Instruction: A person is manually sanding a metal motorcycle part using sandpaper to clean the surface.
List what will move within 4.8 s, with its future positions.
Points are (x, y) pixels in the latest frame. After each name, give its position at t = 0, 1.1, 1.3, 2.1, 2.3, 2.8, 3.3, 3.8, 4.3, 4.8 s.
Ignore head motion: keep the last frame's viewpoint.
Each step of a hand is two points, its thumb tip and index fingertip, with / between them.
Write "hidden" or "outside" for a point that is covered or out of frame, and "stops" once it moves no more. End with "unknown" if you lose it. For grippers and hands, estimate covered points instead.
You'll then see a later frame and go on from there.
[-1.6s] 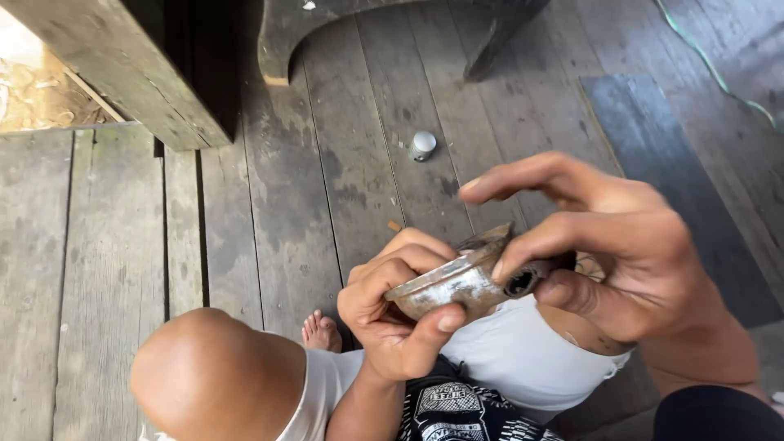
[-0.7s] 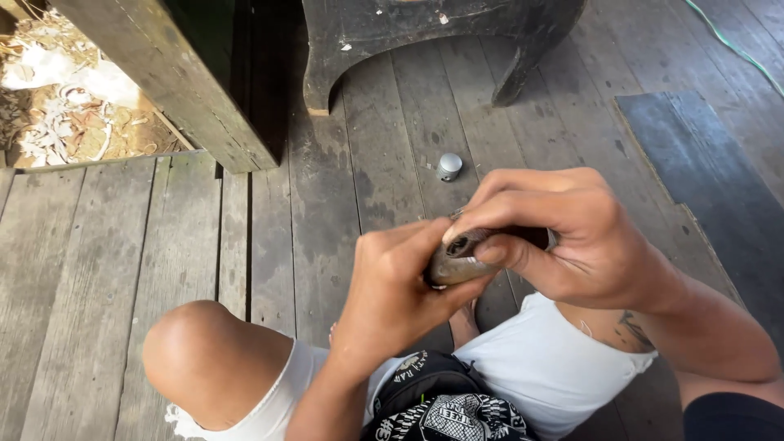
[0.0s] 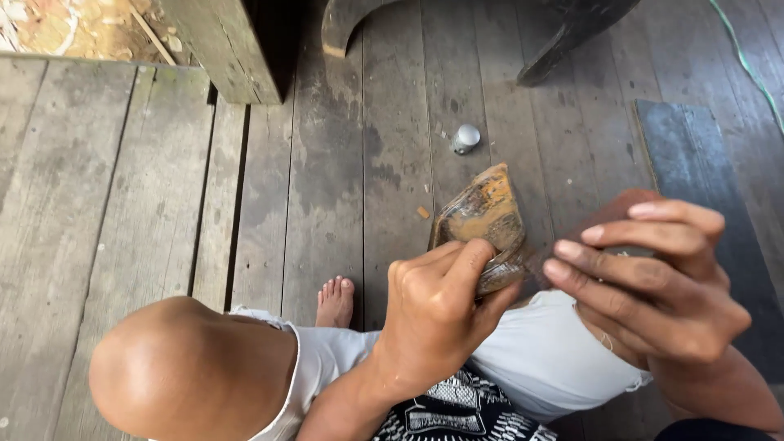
rusty metal motorcycle cover: (483, 230) (470, 230) (473, 230) (466, 231) (463, 228) (467, 229) (472, 235) (477, 257) (485, 263) (493, 271)
rolled brown sandpaper: (594, 239) (560, 259) (556, 241) (553, 258) (558, 277) (568, 266) (544, 290) (584, 297) (594, 310) (562, 337)
left hand: (507, 282)/(492, 258) (505, 276)/(484, 254) (507, 277)/(484, 253) (503, 272)/(473, 251) (495, 278)/(470, 246) (507, 281)/(483, 256) (497, 293)/(484, 263) (491, 320)/(477, 290) (492, 327)/(477, 301) (477, 338)/(488, 301)
right hand: (554, 275)/(547, 280) (549, 272)/(562, 261) (524, 272)/(544, 238) (525, 255)/(526, 242) (525, 273)/(516, 262) (536, 260)/(534, 251) (519, 312)/(504, 302) (562, 334)/(519, 331) (572, 333)/(531, 336) (519, 364)/(517, 353)

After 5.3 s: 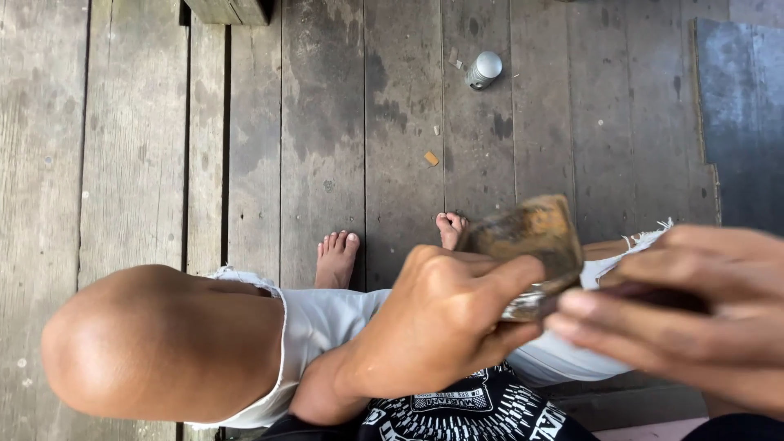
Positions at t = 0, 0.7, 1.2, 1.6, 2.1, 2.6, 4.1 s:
rusty metal motorcycle cover: (524, 249) (521, 247) (524, 249) (530, 244) (519, 209) (505, 204) (527, 225)
rolled brown sandpaper: (637, 298) (649, 288) (645, 296) (662, 267) (625, 263) (579, 245) (571, 265)
left hand: (522, 327)/(529, 281) (527, 315)/(530, 280) (526, 327)/(532, 282) (535, 317)/(536, 268) (561, 279)/(540, 251) (543, 257)/(517, 234) (543, 274)/(531, 213)
right hand: (604, 320)/(551, 330) (603, 319)/(567, 330) (594, 325)/(567, 323) (632, 316)/(601, 301) (597, 280)/(601, 260) (576, 264)/(569, 256) (566, 279)/(559, 269)

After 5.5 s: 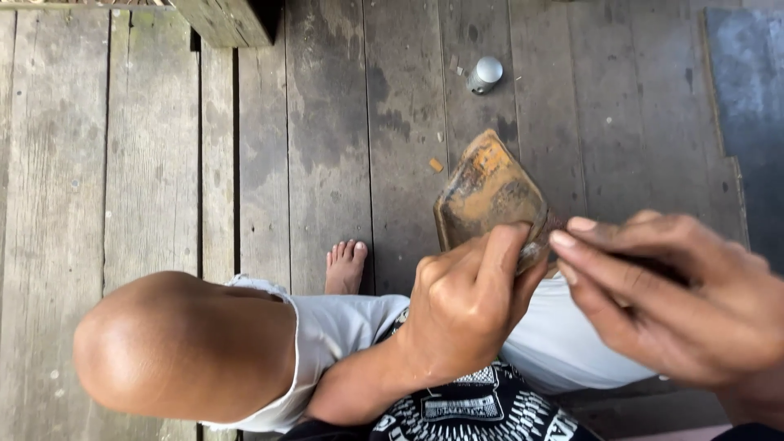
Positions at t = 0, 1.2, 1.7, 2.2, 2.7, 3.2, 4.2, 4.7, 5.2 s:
rusty metal motorcycle cover: (491, 202) (506, 211) (505, 218) (487, 200) (507, 202) (498, 190) (514, 202) stops
rolled brown sandpaper: (612, 255) (612, 247) (715, 156) (690, 138) (578, 223) (582, 227) (587, 244) (597, 230) (625, 193)
left hand: (535, 249)/(520, 233) (535, 263)/(512, 214) (542, 261)/(505, 234) (524, 242)/(485, 228) (527, 261)/(511, 209) (520, 255)/(519, 215) (525, 266)/(533, 224) (535, 271)/(531, 225) (531, 266)/(520, 216)
right hand: (579, 258)/(572, 235) (566, 260)/(558, 243) (703, 200)/(711, 148) (684, 172)/(699, 120) (581, 259)/(578, 255) (556, 294)/(534, 289) (565, 293)/(542, 280) (571, 283)/(556, 270) (600, 239)/(583, 222)

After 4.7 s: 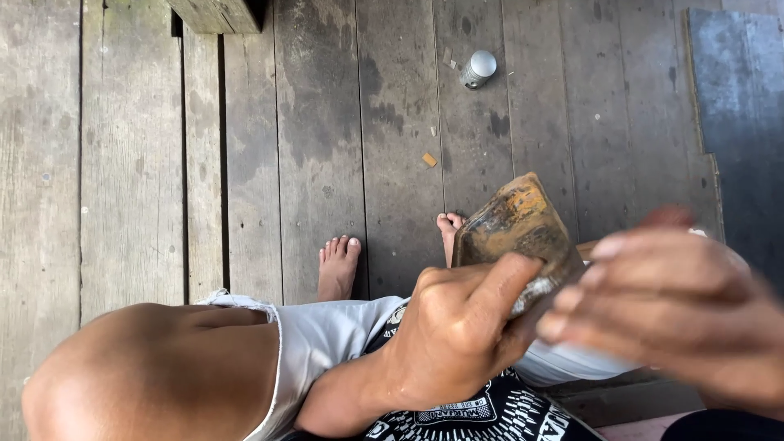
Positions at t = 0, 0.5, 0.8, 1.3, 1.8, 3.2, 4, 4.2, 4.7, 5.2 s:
rusty metal motorcycle cover: (517, 240) (513, 242) (530, 255) (533, 252) (526, 245) (598, 245) (621, 252) (612, 250) (524, 184) (506, 171)
rolled brown sandpaper: (606, 269) (636, 224) (705, 238) (627, 269) (614, 250) (718, 313) outside (774, 372) (703, 371) (642, 319)
left hand: (535, 313)/(534, 266) (532, 308)/(522, 258) (551, 318)/(525, 265) (554, 328)/(539, 282) (551, 321)/(536, 280) (564, 342)/(537, 310) (558, 354)/(506, 312) (538, 351)/(484, 306) (561, 319)/(523, 325) (562, 301)/(519, 317)
right hand: (575, 328)/(560, 314) (605, 272)/(589, 254) (706, 248)/(713, 229) (620, 295)/(661, 265) (602, 283)/(624, 229) (666, 350)/(740, 338) (773, 308)/outside outside (706, 414)/(751, 396) (615, 350)/(664, 325)

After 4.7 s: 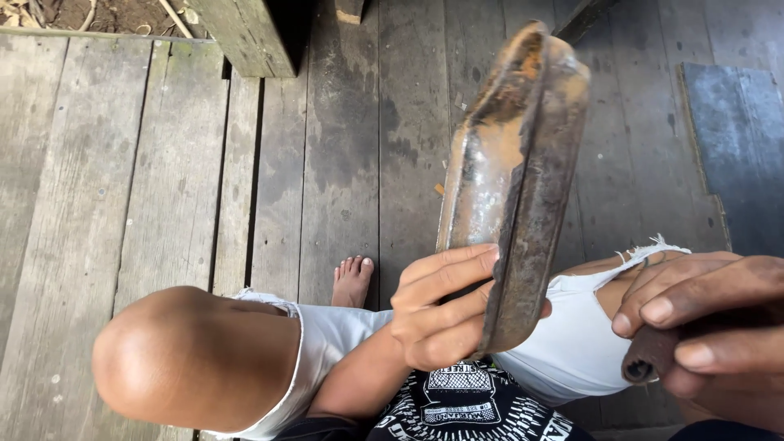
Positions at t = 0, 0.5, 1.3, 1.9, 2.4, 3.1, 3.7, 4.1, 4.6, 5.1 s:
rusty metal motorcycle cover: (514, 190) (500, 179) (515, 183) (510, 183) (511, 196) (509, 208) (509, 216) (511, 222) (499, 223) (498, 220)
rolled brown sandpaper: (668, 347) (623, 314) (572, 328) (627, 290) (623, 285) (638, 256) (648, 242) (626, 226) (595, 241) (586, 247)
left hand: (547, 305)/(514, 307) (549, 290)/(509, 297) (544, 298)/(512, 288) (539, 274)/(487, 268) (544, 258)/(487, 252) (543, 254)/(498, 240) (542, 254)/(499, 240) (543, 260)/(505, 241) (538, 286)/(510, 249) (533, 284)/(514, 250)
right hand: (673, 387)/(703, 362) (602, 344)/(641, 316) (553, 339)/(546, 283) (613, 340)/(622, 313) (597, 309)/(636, 296) (586, 280)/(661, 253) (627, 277)/(666, 215) (620, 268)/(654, 247) (573, 314)/(569, 302) (561, 301)/(569, 306)

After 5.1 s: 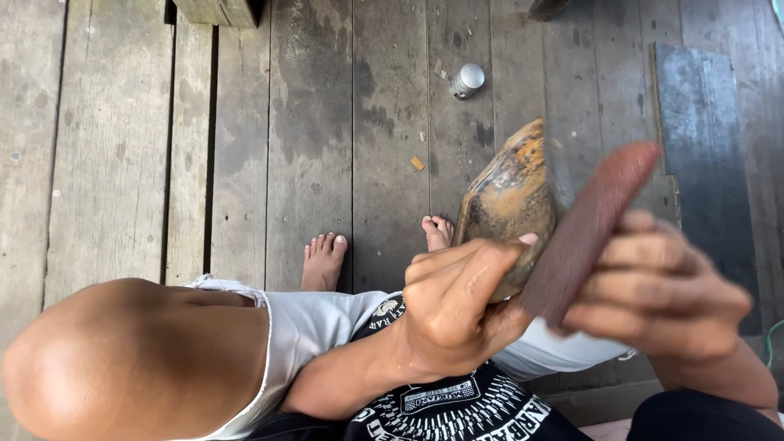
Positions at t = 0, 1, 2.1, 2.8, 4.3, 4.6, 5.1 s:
rusty metal motorcycle cover: (506, 206) (505, 200) (540, 188) (508, 177) (504, 252) stops
rolled brown sandpaper: (588, 235) (576, 228) (625, 215) (621, 236) (583, 247) (580, 254) (562, 268)
left hand: (540, 277)/(526, 240) (536, 273)/(518, 237) (559, 289)/(515, 273) (551, 271)/(528, 253) (526, 290)/(523, 232) (518, 293)/(517, 244) (514, 295)/(516, 250)
right hand: (558, 291)/(567, 297) (557, 287)/(563, 289) (584, 303)/(620, 274) (572, 276)/(574, 263) (575, 271)/(585, 268) (559, 268)/(576, 282) (538, 276)/(554, 292)

